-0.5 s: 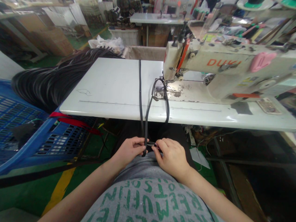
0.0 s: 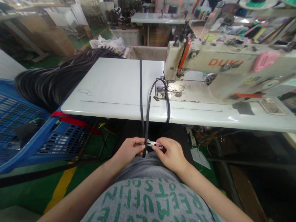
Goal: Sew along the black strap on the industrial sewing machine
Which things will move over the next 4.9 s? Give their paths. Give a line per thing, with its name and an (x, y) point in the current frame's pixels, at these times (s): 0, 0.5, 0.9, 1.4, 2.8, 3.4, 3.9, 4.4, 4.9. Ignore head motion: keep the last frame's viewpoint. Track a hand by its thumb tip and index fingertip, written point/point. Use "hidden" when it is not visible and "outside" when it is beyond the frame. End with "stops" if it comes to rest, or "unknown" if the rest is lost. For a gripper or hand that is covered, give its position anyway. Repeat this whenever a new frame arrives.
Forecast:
pink thread snips: (156, 145) (156, 145) (156, 144) (157, 143) (155, 144) (157, 144) (157, 143) (156, 137) (160, 128)
right hand: (154, 145)/(156, 148) (152, 146)/(156, 150) (154, 145)/(157, 149) (155, 145)/(159, 148) (154, 145)/(157, 148) (153, 146)/(156, 149) (154, 144)/(158, 148) (147, 138)/(148, 138) (153, 129)/(152, 133)

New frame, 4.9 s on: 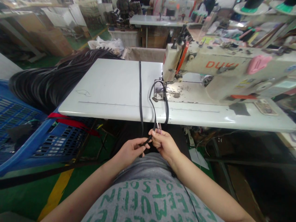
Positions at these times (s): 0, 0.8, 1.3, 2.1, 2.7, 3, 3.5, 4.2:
long black strap: (149, 139) (151, 139) (150, 139) (152, 138) (154, 137) (158, 124) (147, 136) (154, 119)
pink thread snips: (159, 129) (161, 127) (158, 129) (164, 127) (163, 129) (161, 130) (181, 139) (171, 139)
left hand: (150, 149)/(151, 144) (150, 150)/(150, 141) (150, 142)/(147, 145) (149, 148)/(146, 150) (145, 138)/(143, 143) (143, 131)/(140, 128) (150, 127)/(149, 126) (150, 93)/(148, 96)
right hand: (152, 130)/(151, 134) (154, 128)/(152, 132) (152, 130)/(149, 134) (157, 127)/(153, 129) (156, 129)/(153, 133) (157, 131)/(153, 136) (171, 129)/(168, 125) (158, 138)/(160, 146)

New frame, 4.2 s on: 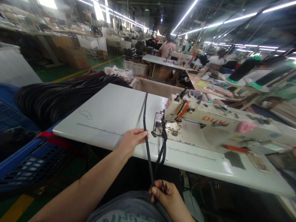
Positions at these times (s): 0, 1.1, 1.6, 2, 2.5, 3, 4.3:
long black strap: (149, 160) (149, 135) (151, 141) (148, 118) (166, 144) (166, 144) (167, 164)
pink thread snips: (164, 188) hidden (160, 152) (165, 154) (218, 136) (213, 133) (213, 133)
left hand: (150, 131)/(147, 131) (138, 97)/(137, 95) (148, 123)/(148, 127) (141, 107)/(139, 109) (148, 121)/(151, 120) (153, 128)/(158, 128) (169, 182)/(167, 192)

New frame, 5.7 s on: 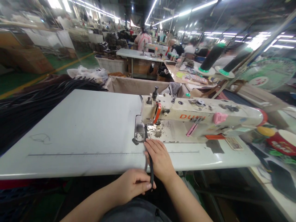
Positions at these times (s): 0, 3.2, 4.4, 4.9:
long black strap: (152, 170) (149, 153) stops
left hand: (154, 185)/(156, 188) (145, 121)/(146, 118) unknown
right hand: (146, 151)/(143, 143) (147, 175)/(147, 178) (151, 176)/(147, 188) (151, 175)/(147, 187)

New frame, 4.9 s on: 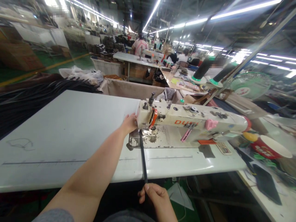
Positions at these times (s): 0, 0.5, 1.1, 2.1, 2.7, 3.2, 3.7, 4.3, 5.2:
right hand: (145, 182)/(140, 195) (145, 183)/(142, 200) (141, 177)/(140, 186) (147, 178)/(141, 198) (147, 179)/(141, 198) (145, 177)/(139, 183) (141, 181)/(140, 192) (147, 177)/(140, 197) (144, 181)/(142, 199)

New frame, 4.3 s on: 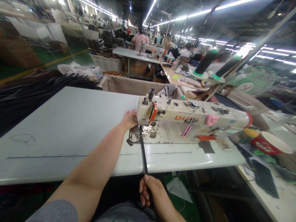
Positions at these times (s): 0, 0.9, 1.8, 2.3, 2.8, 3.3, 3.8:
right hand: (146, 172)/(140, 189) (144, 175)/(142, 192) (144, 174)/(140, 189) (145, 175)/(140, 190) (146, 174)/(141, 189) (142, 177)/(140, 184) (142, 176)/(138, 185)

